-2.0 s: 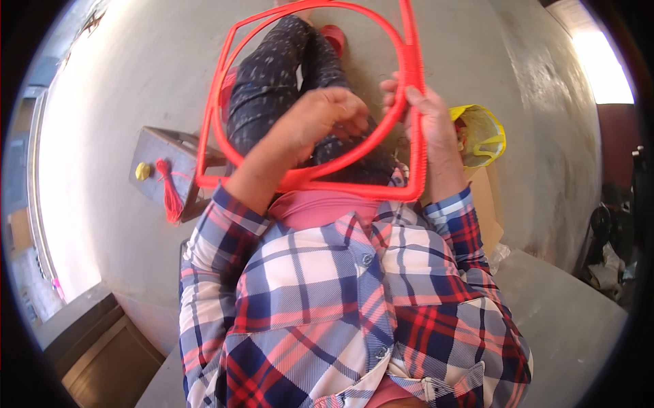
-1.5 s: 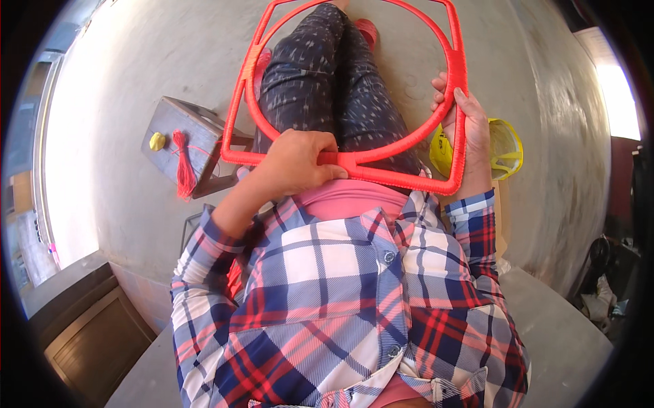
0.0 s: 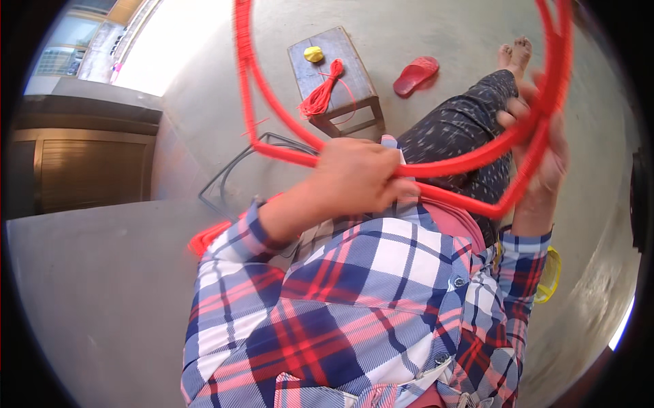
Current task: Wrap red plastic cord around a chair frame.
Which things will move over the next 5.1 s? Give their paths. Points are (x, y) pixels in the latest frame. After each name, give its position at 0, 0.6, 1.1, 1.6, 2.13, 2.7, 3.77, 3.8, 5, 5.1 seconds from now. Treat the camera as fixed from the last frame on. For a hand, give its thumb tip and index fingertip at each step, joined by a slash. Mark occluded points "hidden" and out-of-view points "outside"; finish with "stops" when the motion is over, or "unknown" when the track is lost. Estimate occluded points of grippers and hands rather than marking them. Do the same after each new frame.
red cord-wrapped chair frame: (401, 66) (250, 83) (303, 161) (319, 176) (325, 180) stops
bare black chair frame: (261, 182) (261, 182) (261, 182) (261, 182) (261, 182) (261, 182) (277, 92) (273, 87) (491, 110) (487, 122)
left hand: (413, 190)/(381, 174) (276, 147)/(255, 152) (300, 213)/(292, 213) (328, 224)/(324, 222) (247, 113)/(241, 115) (247, 117)/(264, 129) (226, 79)/(237, 96) (225, 74)/(232, 90) (425, 11)/(436, 31) (425, 33)/(433, 50)
right hand: (562, 116)/(528, 72) (540, 156)/(535, 143) (539, 169)/(533, 159) (539, 171)/(534, 163) (540, 174)/(536, 166) (539, 173)/(535, 166) (543, 172)/(540, 165) (544, 172)/(540, 165) (557, 207)/(542, 177) (544, 209)/(530, 183)

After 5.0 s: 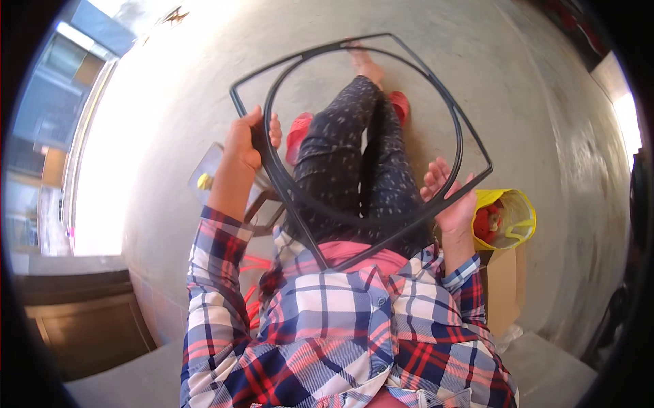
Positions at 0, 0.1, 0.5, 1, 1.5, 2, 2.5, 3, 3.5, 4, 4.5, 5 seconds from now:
bare black chair frame: (362, 141) (368, 152) (353, 176) (326, 154) (322, 149) (320, 144) (405, 140) stops
thick bundle of red plastic cord: hidden hidden hidden hidden hidden (506, 207) (467, 202) (326, 153) (320, 163) (326, 163) stops
left hand: (259, 104)/(273, 115) (274, 119)/(285, 129) (290, 144)/(296, 149) (259, 121)/(265, 128) (257, 122)/(263, 128) (260, 116)/(266, 124) (454, 227)/(450, 152) (339, 140)/(339, 129) (330, 148)/(331, 137) (337, 150)/(337, 139) stops
right hand: (474, 172)/(439, 160) (464, 183)/(433, 174) (436, 213)/(426, 210) (524, 224)/(521, 221) (449, 223)/(452, 214) (512, 216)/(516, 205) (479, 199)/(475, 187) (496, 209)/(494, 208) (483, 219)/(485, 213) (477, 227)/(479, 223) (456, 242)/(460, 241) (502, 217)/(492, 214)

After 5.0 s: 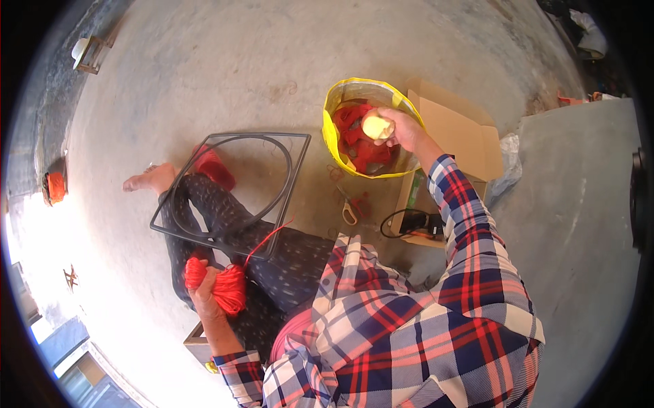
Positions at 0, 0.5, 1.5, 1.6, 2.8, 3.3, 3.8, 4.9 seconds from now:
thick bundle of red plastic cord: (216, 284) (218, 282) (220, 282) (220, 280) (222, 281) (221, 280) (223, 282) (226, 270)
partly eaten apple: (377, 126) (384, 121) (356, 217) (392, 319) (363, 190) (371, 131) (364, 141) (365, 145)
left hand: (209, 270)/(202, 261) (212, 268)/(205, 258) (217, 266)/(209, 257) (219, 265)/(210, 256) (219, 266)/(211, 257) (219, 266)/(211, 256) (221, 268)/(212, 258) (227, 255)/(214, 248)
right hand: (378, 112)/(369, 118) (417, 121)/(360, 97) (408, 293)/(293, 213) (448, 364)/(321, 352) (425, 154)/(319, 166) (366, 119)/(366, 121) (364, 139)/(363, 136) unknown

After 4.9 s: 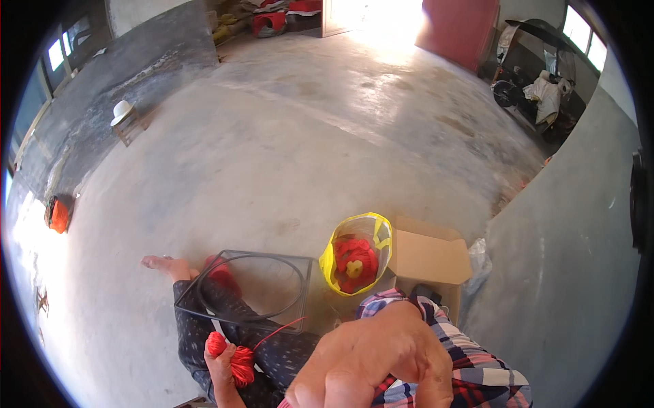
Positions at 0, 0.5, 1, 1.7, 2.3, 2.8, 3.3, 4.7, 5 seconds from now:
bare black chair frame: (248, 289) (248, 289) (248, 289) (243, 297) (205, 334) (217, 376) (225, 391) (237, 357) (237, 357)
thick bundle of red plastic cord: (230, 358) (231, 356) (217, 341) (244, 334) (199, 389) outside outside outside outside
small apple piece: hidden hidden (319, 310) (342, 263) (349, 267) (340, 283) (306, 307) (262, 329) (258, 336)
left hand: (233, 346)/(222, 338) (232, 346)/(222, 338) (209, 328)/(205, 321) (255, 323)/(243, 320) (201, 380)/(195, 377) outside outside outside unknown
right hand: outside outside (343, 324)/(292, 293) (357, 267)/(326, 252) (367, 268)/(333, 254) (361, 285)/(322, 273) (322, 311)/(290, 298) (266, 331)/(253, 323) (261, 340)/(250, 328)

